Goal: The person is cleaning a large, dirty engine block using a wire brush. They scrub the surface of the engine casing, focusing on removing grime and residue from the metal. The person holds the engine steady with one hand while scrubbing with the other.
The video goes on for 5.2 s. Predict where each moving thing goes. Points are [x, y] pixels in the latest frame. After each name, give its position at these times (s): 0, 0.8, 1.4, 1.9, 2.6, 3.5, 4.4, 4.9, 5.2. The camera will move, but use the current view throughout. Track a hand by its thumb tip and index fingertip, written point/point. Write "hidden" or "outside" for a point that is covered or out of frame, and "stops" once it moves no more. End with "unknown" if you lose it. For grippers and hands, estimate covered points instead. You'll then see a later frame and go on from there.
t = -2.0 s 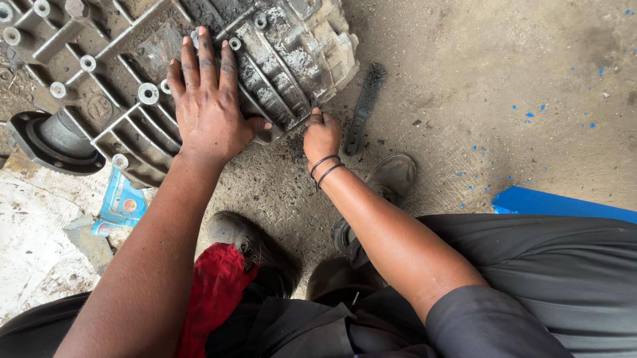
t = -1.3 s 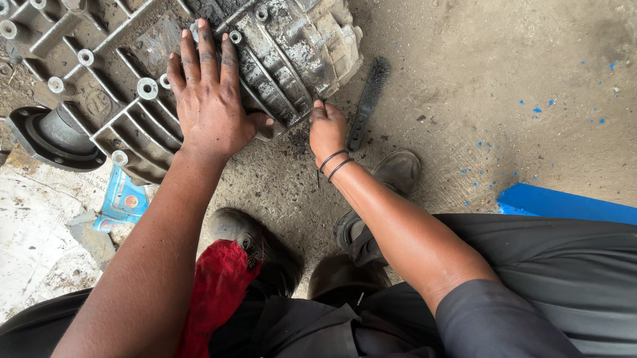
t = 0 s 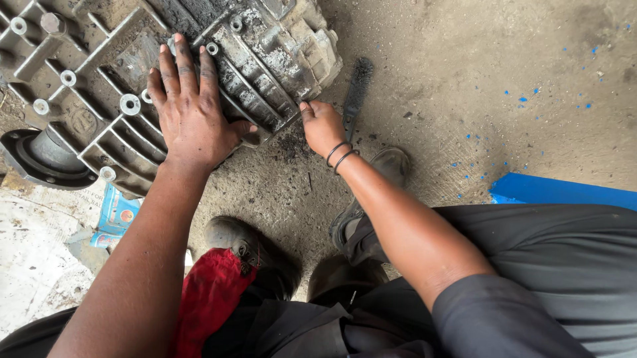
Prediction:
thin metal scraper blade: [302, 102] [296, 105] [303, 113] [270, 127] [289, 125] hidden [315, 111] [310, 102] [293, 96]
left hand: [249, 131]/[198, 47] [248, 133]/[197, 49] [250, 132]/[201, 49] [252, 132]/[202, 49] [251, 137]/[198, 54] [269, 127]/[258, 81] [277, 121]/[281, 97] [270, 140]/[270, 126] [276, 157]/[276, 147]
right hand: [303, 104]/[307, 121] [298, 105]/[303, 124] [303, 113]/[309, 132] [272, 123]/[282, 141] [303, 126]/[301, 112] [308, 142]/[308, 124] [320, 121]/[318, 120] [309, 110]/[314, 110] [298, 108]/[303, 105]

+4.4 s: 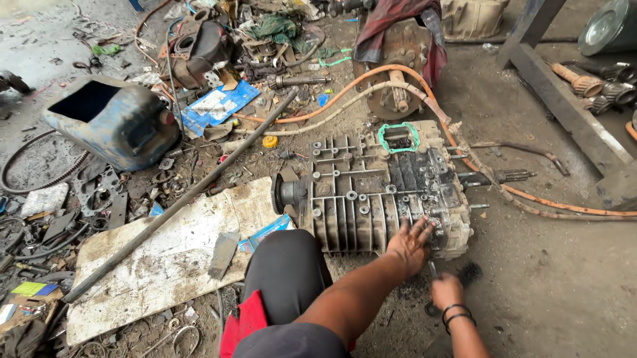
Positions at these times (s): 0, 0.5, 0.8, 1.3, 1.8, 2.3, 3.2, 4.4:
thin metal scraper blade: [433, 271] [434, 262] [425, 251] [419, 245] [416, 240] [417, 237] [419, 235] [421, 240]
left hand: [421, 258]/[429, 247] [410, 266]/[411, 257] [404, 279]/[404, 273] [413, 252]/[405, 244] [420, 240]/[408, 257] [420, 234]/[409, 245] [427, 233]/[411, 242] [431, 243]/[413, 239]
right hand: [434, 279]/[431, 277] [431, 266]/[433, 269] [425, 260]/[427, 260] [418, 251]/[418, 256] [415, 249]/[415, 251] [412, 248]/[413, 251] [417, 248]/[416, 251] [418, 250]/[418, 251]

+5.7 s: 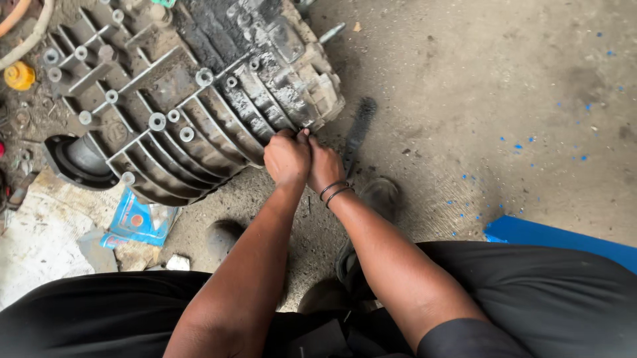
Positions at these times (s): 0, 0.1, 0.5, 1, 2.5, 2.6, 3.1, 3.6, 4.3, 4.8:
thin metal scraper blade: [303, 131] [307, 134] [303, 131] [303, 132] [321, 150] [321, 151] [325, 157] [323, 155] [293, 125] [304, 139]
left hand: [305, 130]/[297, 140] [312, 132]/[296, 140] [309, 130]/[299, 140] [307, 130]/[300, 139] [287, 146]/[293, 113] [291, 143]/[298, 119] [287, 165]/[287, 167] [267, 135]/[264, 125] [261, 139]/[236, 96] [260, 141]/[235, 95]
right hand: [304, 150]/[307, 140] [310, 144]/[309, 139] [312, 148]/[310, 145] [308, 148]/[309, 139] [324, 158]/[328, 160] [324, 159]/[328, 160] [324, 161]/[331, 162] [323, 162]/[330, 160] [299, 134]/[302, 133] [309, 150]/[311, 146]

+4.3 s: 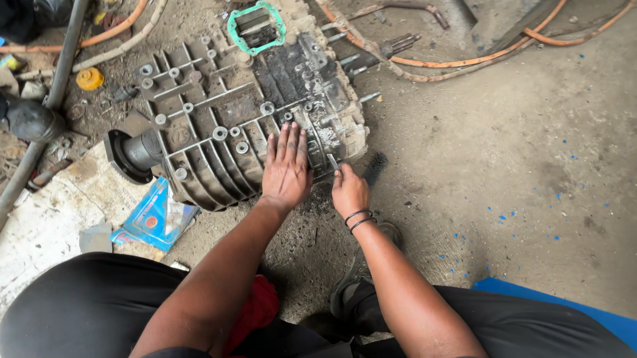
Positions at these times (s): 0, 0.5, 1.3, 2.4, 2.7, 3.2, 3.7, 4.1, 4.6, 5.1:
thin metal scraper blade: [333, 163] [338, 177] [324, 172] [336, 176] [333, 172] [336, 167] [334, 171] [332, 164] [336, 172] [335, 173]
right hand: [337, 172]/[339, 172] [341, 187]/[343, 184] [333, 179]/[334, 178] [337, 182]/[340, 182] [335, 181]/[336, 179] [335, 175]/[338, 179] [337, 184]/[337, 183] [333, 171]/[335, 173] [338, 176]/[340, 178] [338, 186]/[339, 183]

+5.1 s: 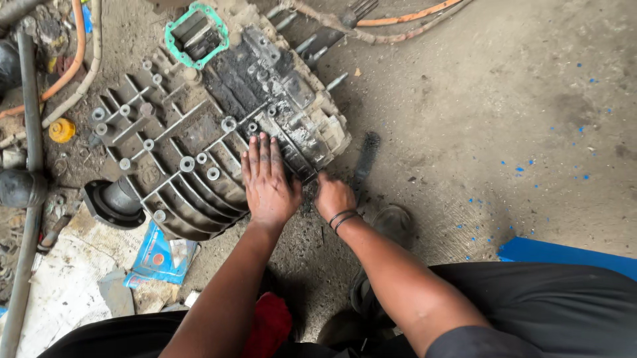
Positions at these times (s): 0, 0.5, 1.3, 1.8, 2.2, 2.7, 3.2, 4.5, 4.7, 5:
left hand: [294, 179]/[268, 138] [293, 180]/[270, 137] [292, 178]/[269, 136] [296, 177]/[277, 134] [294, 180]/[275, 135] [296, 183]/[277, 137] [295, 181]/[277, 135] [315, 172]/[322, 180] [319, 171]/[323, 175] [324, 168]/[327, 172]
right hand: [322, 187]/[322, 183] [316, 171]/[319, 175] [327, 169]/[329, 172] [322, 171]/[323, 176] [320, 175]/[319, 178] [326, 174]/[329, 177] [326, 177]/[327, 176] [322, 186]/[320, 193] [325, 185]/[321, 190] [323, 183]/[329, 186]

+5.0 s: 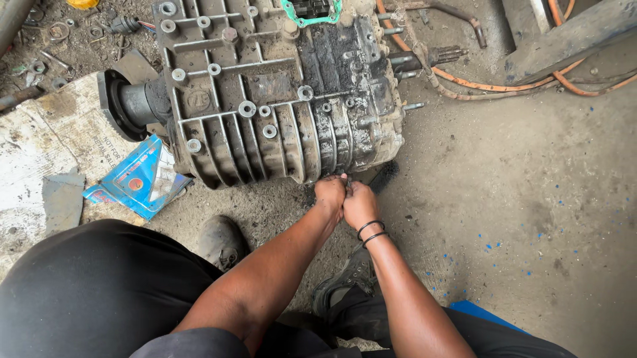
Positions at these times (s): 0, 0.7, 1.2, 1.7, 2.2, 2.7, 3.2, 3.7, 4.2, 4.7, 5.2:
left hand: [346, 173]/[348, 178] [350, 173]/[352, 180] [350, 170]/[356, 178] [349, 170]/[352, 177] [350, 167]/[353, 173] [348, 168]/[352, 176] [350, 170]/[354, 176] [351, 164]/[356, 170] [352, 172]/[355, 177] [356, 162]/[364, 170] [349, 171]/[353, 176]

